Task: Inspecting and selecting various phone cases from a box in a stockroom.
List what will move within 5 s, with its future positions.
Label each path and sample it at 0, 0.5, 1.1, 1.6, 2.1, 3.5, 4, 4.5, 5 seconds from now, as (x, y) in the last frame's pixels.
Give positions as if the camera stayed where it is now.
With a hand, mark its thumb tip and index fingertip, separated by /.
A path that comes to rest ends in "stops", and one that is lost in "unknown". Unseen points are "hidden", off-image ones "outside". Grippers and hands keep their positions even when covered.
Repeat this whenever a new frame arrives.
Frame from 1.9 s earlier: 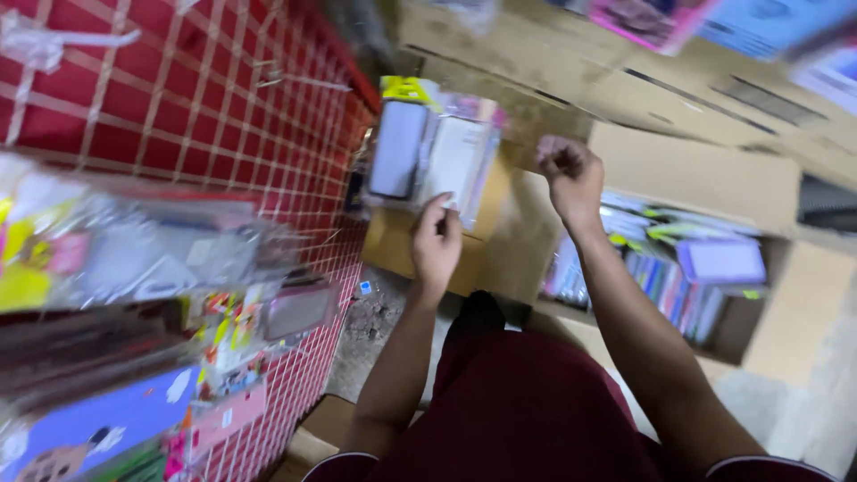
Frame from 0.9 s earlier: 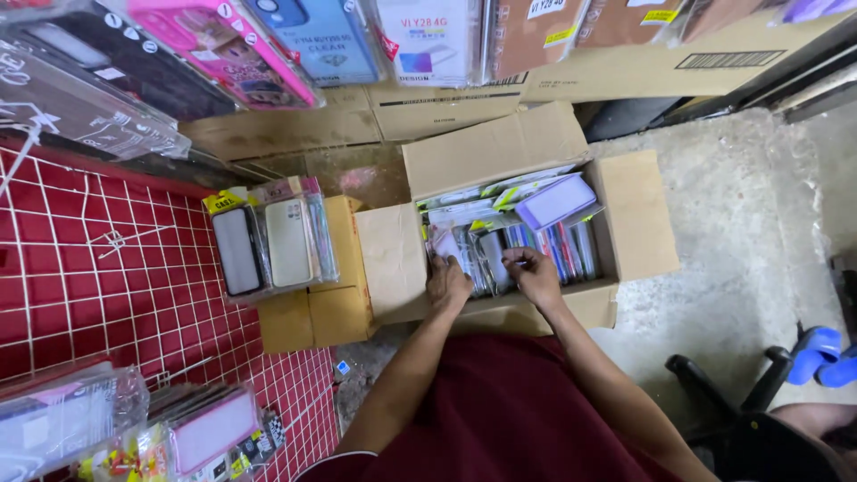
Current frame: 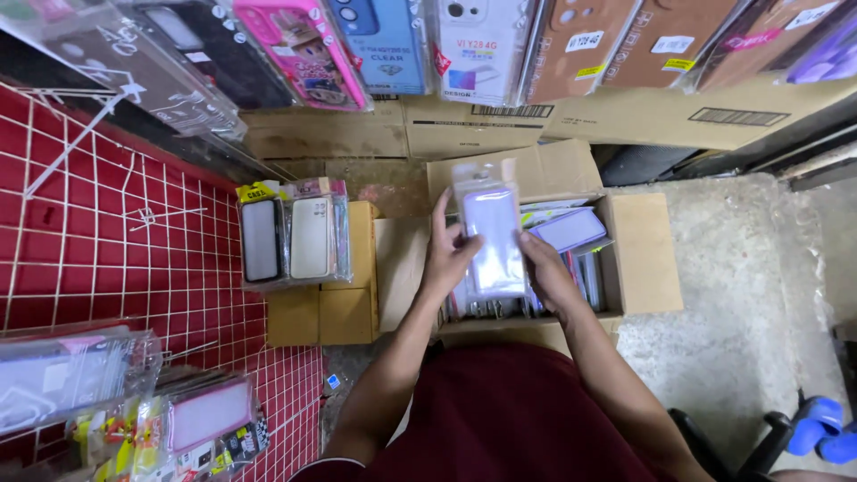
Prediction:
purple phone case with clear sleeve: (493, 241) (510, 227) (539, 207) (543, 206) (530, 211) (530, 237) (561, 232) (561, 236) (567, 232)
left hand: (482, 239)/(447, 193) (495, 227)/(464, 183) (497, 264)/(493, 244) (503, 290)/(512, 284) (497, 269)/(495, 258) (481, 279)/(481, 276) (484, 274)/(487, 256) (484, 255)/(491, 249) (471, 264)/(491, 251)
right hand: (524, 235)/(503, 232) (529, 223)/(515, 211) (557, 202)/(542, 189) (564, 199)/(532, 184) (563, 210)/(519, 195) (618, 225)/(541, 192) (598, 235)/(584, 184) (597, 247)/(588, 186) (602, 237)/(591, 185)

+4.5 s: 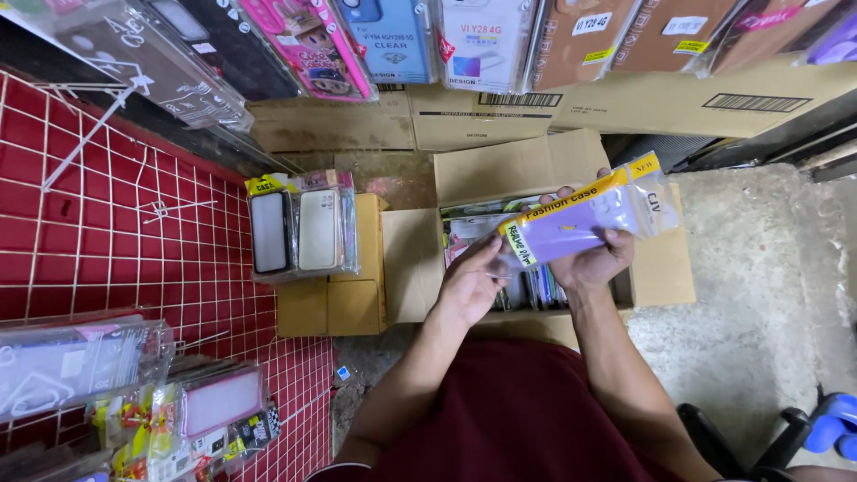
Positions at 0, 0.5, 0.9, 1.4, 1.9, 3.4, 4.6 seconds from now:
purple phone case with clear sleeve: (573, 221) (579, 217) (582, 218) (550, 214) (576, 216) (482, 253) (556, 218)
left hand: (494, 242)/(502, 236) (482, 251)/(502, 237) (485, 257)/(497, 239) (494, 247)/(492, 238) (519, 265)/(511, 253) (430, 265)/(430, 249) (506, 246)/(490, 223)
right hand: (611, 232)/(601, 169) (616, 222)/(605, 169) (601, 226)/(588, 194) (581, 209)/(558, 182) (607, 226)/(586, 178) (660, 203)/(624, 167) (615, 219)/(564, 174)

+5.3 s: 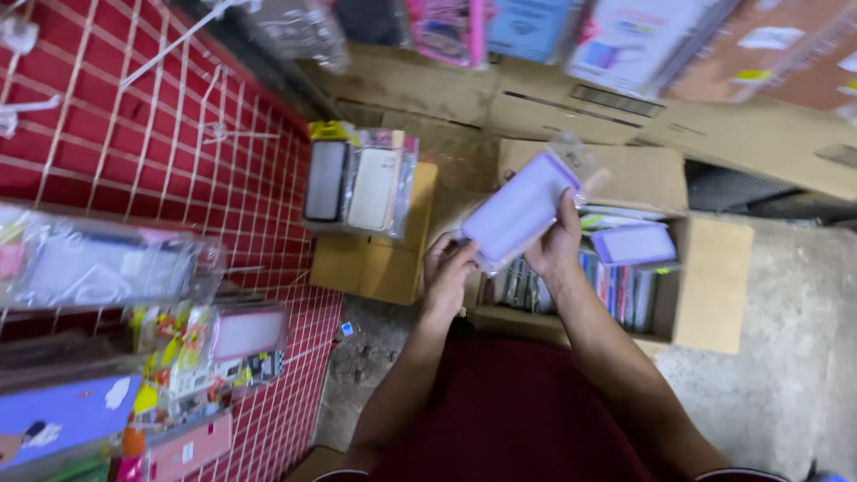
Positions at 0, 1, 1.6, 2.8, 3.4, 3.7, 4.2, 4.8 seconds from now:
purple phone case with clear sleeve: (521, 208) (315, 180) (327, 176) stops
black phone case with yellow-topped sleeve: hidden hidden hidden hidden hidden (534, 281) (545, 251) (598, 223)
left hand: (474, 243)/(470, 233) (309, 218)/(306, 222) (346, 232)/(332, 220) (576, 278)/(578, 272) (536, 282)/(526, 280) (531, 273)/(519, 271) (521, 262)/(525, 256) (564, 253)/(569, 234)
right hand: (575, 189)/(527, 170) (329, 137)/(327, 126) (429, 151)/(427, 139) (599, 298)/(600, 290) (594, 301)/(595, 293) (580, 296)/(580, 287) (566, 263)/(577, 239) (608, 240)/(629, 214)

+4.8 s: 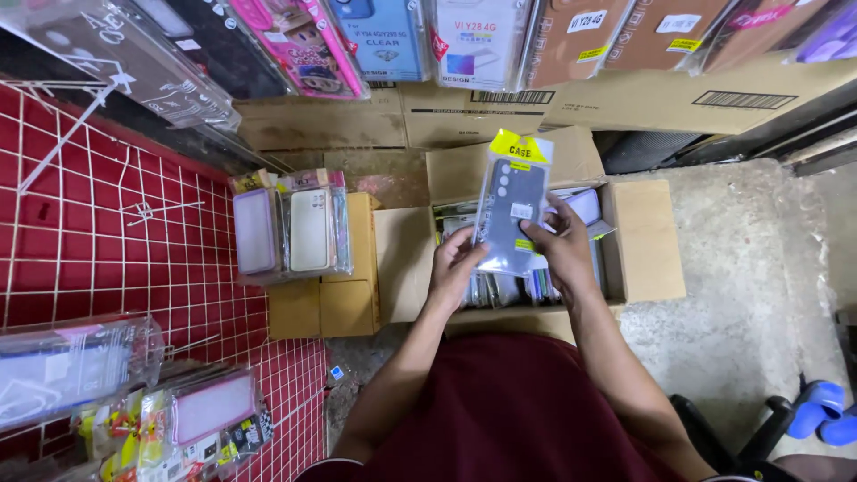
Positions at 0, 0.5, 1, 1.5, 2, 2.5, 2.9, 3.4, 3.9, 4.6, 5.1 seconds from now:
black phone case with yellow-topped sleeve: (513, 212) (548, 213) (550, 208) (570, 196) (563, 199) (546, 230) (521, 261) (496, 274) (545, 211) (553, 199) (540, 196)
left hand: (490, 248)/(490, 229) (543, 295)/(536, 244) (532, 278)/(537, 247) (528, 281)/(534, 264) (512, 245)/(514, 244) (499, 268)/(497, 273) (469, 283)/(472, 278) (452, 294)/(455, 284) (499, 248)/(489, 232) (507, 240)/(498, 235) (492, 259)/(488, 228)
right hand: (524, 225)/(539, 195) (585, 197)/(533, 176) (592, 190)/(533, 170) (624, 185)/(568, 151) (609, 203)/(553, 161) (640, 184)/(614, 136) (628, 194)/(619, 142) (615, 199)/(608, 148) (605, 205)/(581, 148) (575, 219)/(533, 168) (555, 221)/(525, 165)

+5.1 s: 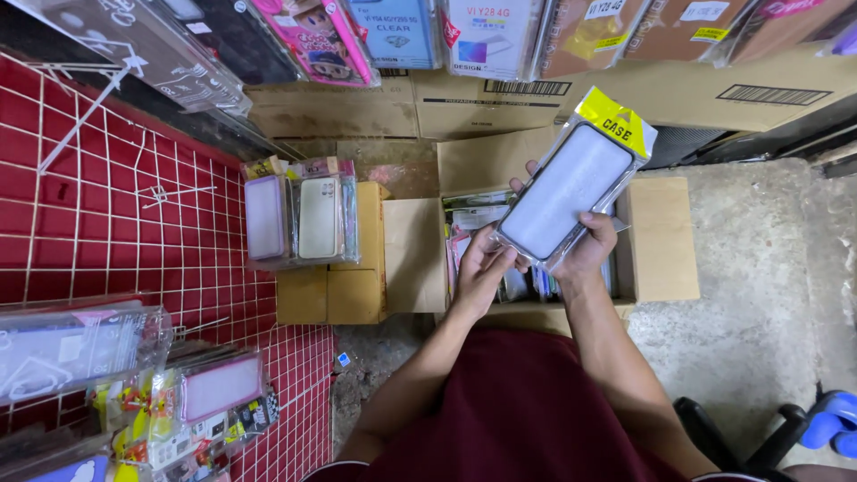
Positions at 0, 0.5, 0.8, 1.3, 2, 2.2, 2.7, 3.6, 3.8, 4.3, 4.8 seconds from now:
black phone case with yellow-topped sleeve: (566, 191) (518, 189) (428, 207) (326, 225) (321, 209) stops
pink phone case with clear sleeve: hidden hidden hidden hidden hidden hidden hidden hidden hidden (516, 233) (565, 204)
left hand: (513, 254)/(509, 222) (476, 237)/(474, 229) (404, 256)/(399, 254) (318, 270)/(320, 271) (316, 262)/(296, 263) (310, 267)/(293, 271) (370, 245)/(363, 238) (484, 278)/(476, 263) (474, 274)/(475, 266) (503, 244)/(486, 213) (538, 262)/(537, 239)
right hand: (584, 218)/(552, 158) (525, 216)/(495, 173) (449, 189)/(441, 168) (334, 185)/(334, 183) (328, 172)/(335, 161) (329, 169)/(333, 136) (430, 178)/(429, 171) (544, 260)/(544, 253) (542, 262)/(542, 255) (530, 236)/(518, 232) (586, 208)/(554, 197)

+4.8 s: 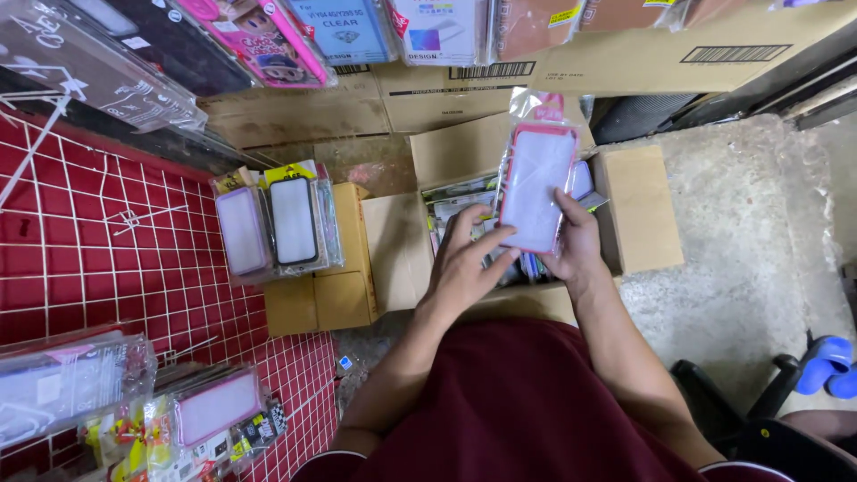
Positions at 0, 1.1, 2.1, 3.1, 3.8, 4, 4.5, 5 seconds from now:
pink phone case with clear sleeve: (537, 189) (547, 184) (517, 238) (519, 239) (539, 185) (540, 184) (538, 185) (519, 188)
left hand: (514, 252)/(511, 229) (516, 246)/(519, 239) (481, 280)/(484, 281) (482, 277)/(484, 276) (502, 237)/(502, 252) (505, 233)/(489, 231) (495, 258)/(490, 221) (487, 233)/(487, 229)
right hand: (560, 191)/(527, 182) (599, 174)/(531, 150) (586, 158)/(573, 118) (559, 188)/(556, 123) (586, 176)/(519, 158) (585, 176)/(521, 161) (579, 177)/(537, 173) (556, 180)/(532, 175)

